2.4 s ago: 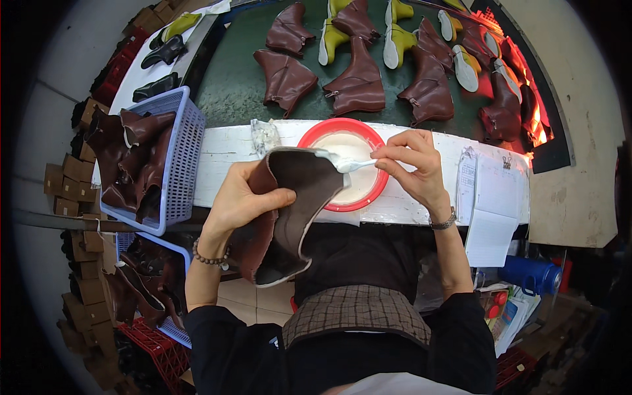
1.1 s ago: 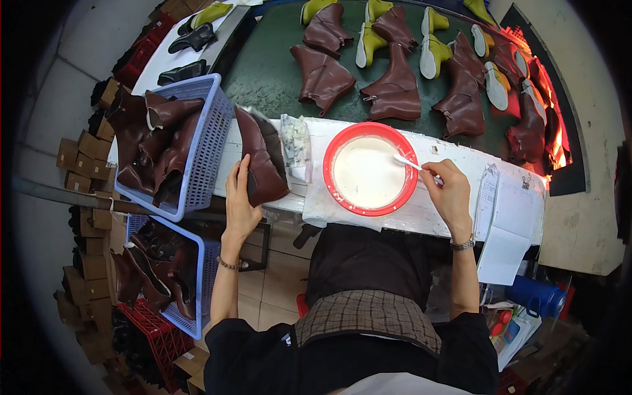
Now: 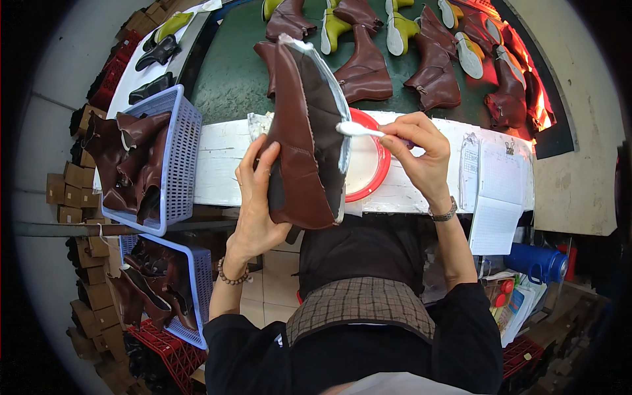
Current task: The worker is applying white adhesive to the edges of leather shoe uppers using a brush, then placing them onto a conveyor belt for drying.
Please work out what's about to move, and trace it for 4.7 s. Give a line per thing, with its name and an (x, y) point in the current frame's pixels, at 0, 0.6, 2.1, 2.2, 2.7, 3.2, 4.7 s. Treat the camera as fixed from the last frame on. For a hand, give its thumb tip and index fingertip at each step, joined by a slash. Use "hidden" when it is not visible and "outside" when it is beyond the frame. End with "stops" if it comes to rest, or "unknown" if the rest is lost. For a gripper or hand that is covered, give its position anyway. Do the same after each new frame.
white and purple toothbrush: (378, 134) (368, 153) (325, 160) (322, 156) (420, 115) (426, 122) (412, 116)
brown leather boot upper: (304, 143) (263, 134) (356, 229) (353, 224) (219, 95) (237, 41) (236, 36)
left hand: (299, 204)/(276, 142) (261, 192)/(234, 139) (300, 251)/(328, 236) (300, 253)/(328, 236) (217, 127)/(231, 109) (246, 52)/(242, 54) unknown
right hand: (382, 144)/(383, 132) (377, 157)/(378, 154) (337, 159)/(335, 153) (333, 158)/(330, 149) (420, 122)/(416, 123) (427, 129)/(423, 128) (414, 123)/(411, 122)

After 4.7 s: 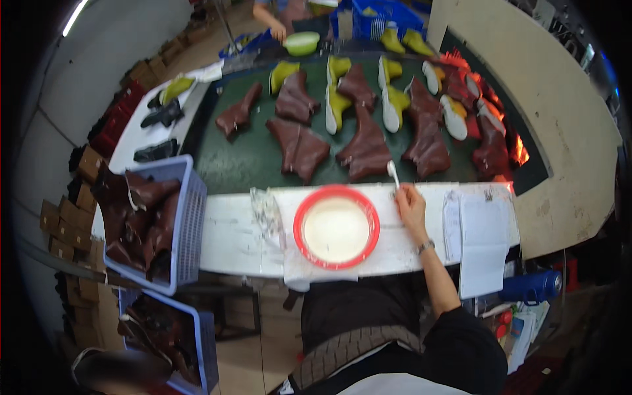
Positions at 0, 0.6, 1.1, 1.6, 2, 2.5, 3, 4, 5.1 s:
white and purple toothbrush: (397, 184) (369, 221) (373, 222) (376, 217) (348, 223) (337, 235) (366, 217) (339, 225) (352, 215)
brown leather boot upper: hidden (289, 321) (287, 286) (284, 271) (294, 285) (271, 254) (241, 221) (277, 216) (247, 210)
right hand: (399, 190)/(397, 189) (372, 222)/(373, 218) (375, 224)/(376, 213) (381, 221)/(381, 215) (358, 219)/(356, 209) (343, 238)/(342, 230) (367, 220)/(370, 216) (345, 227)/(346, 221) (358, 216)/(359, 213)

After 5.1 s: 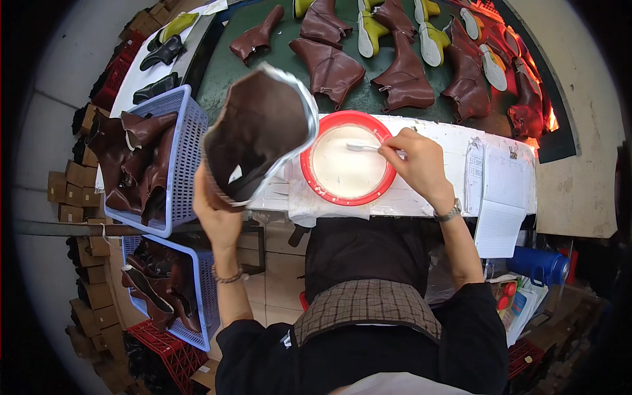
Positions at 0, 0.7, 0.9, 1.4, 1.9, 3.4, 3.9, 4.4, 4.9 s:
white and purple toothbrush: (378, 149) (372, 149) (349, 137) (347, 139) (329, 141) (427, 124) (417, 123) stops
brown leather boot upper: (257, 136) (277, 189) (301, 200) (320, 205) (348, 213) (245, 80) (245, 80) (245, 80) (249, 91)
brown leather boot upper: (145, 129) (145, 129) (145, 129) (145, 129) (145, 129) (145, 129) (123, 108) (237, 162) (237, 162)
left hand: (239, 188)/(215, 162) (234, 227)/(234, 188) (253, 232)/(252, 174) (262, 232)/(276, 193) (288, 233)/(309, 207) (177, 90)/(153, 79) (138, 116)/(124, 117) (266, 219)/(267, 190) (234, 64)/(225, 82)
right hand: (385, 151)/(386, 147) (380, 151)/(379, 142) (357, 142)/(358, 133) (359, 143)/(356, 133) (343, 144)/(338, 132) (427, 131)/(425, 130) (420, 131)/(419, 130) (417, 132)/(416, 130) (415, 135)/(415, 133)

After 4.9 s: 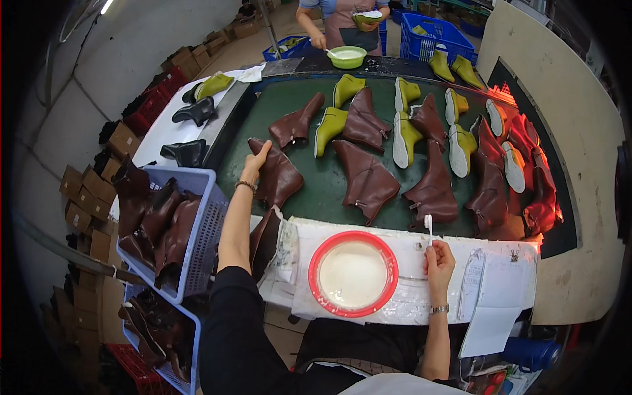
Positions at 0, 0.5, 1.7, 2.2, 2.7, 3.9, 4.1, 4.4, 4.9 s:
white and purple toothbrush: (431, 239) (432, 237) hidden (431, 239) (425, 238) (416, 249) (411, 256) stops
left hand: (266, 144)/(255, 158) (267, 149)/(250, 137) (269, 146)/(256, 137) (274, 155)/(275, 136) (294, 264)/(294, 243) (293, 242)/(286, 252) (299, 234)/(290, 243) (298, 233)/(299, 217) (294, 225)/(298, 219)

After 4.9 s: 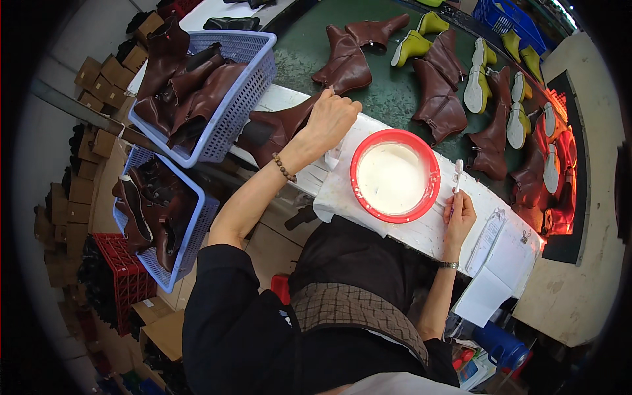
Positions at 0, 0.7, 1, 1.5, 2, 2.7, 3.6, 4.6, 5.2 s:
white and purple toothbrush: (455, 188) (448, 201) stops
left hand: (347, 113)/(352, 108) (418, 122)/(449, 106) (473, 177)/(501, 166) (479, 190)/(495, 188) (485, 169)/(511, 179) (501, 151)/(525, 167) (505, 129)/(517, 120) (482, 78)/(498, 75) (480, 87)/(490, 73)
right hand: (459, 193)/(453, 190) (472, 185)/(487, 160) (500, 174)/(497, 153) (503, 177)/(501, 161) (507, 200)/(504, 178) (305, 289)/(324, 196) (344, 242)/(334, 203) (384, 164)/(384, 132) (380, 128)/(381, 102)

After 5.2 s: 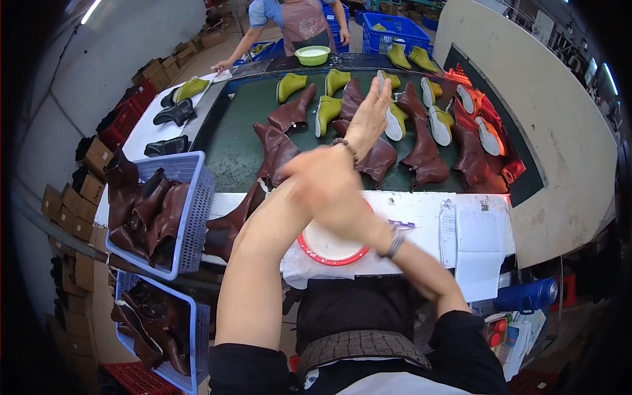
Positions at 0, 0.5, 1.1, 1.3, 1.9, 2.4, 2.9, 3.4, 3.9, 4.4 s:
left hand: (381, 119)/(384, 102) (362, 105)/(360, 91) (384, 107)/(395, 98) (394, 227)/(411, 215) (454, 287)/(480, 228) (409, 305)/(429, 269) (450, 278)/(446, 246) (209, 141)/(244, 99) (187, 172)/(206, 147) (180, 190)/(189, 181)
right hand: (296, 196)/(291, 178) (257, 279)/(240, 264) (268, 274)/(274, 257) (293, 274)/(307, 271) (295, 328)/(295, 320) (404, 112)/(396, 120) (534, 126)/(538, 113) (439, 183)/(396, 161) (271, 302)/(266, 257) (286, 318)/(264, 270)

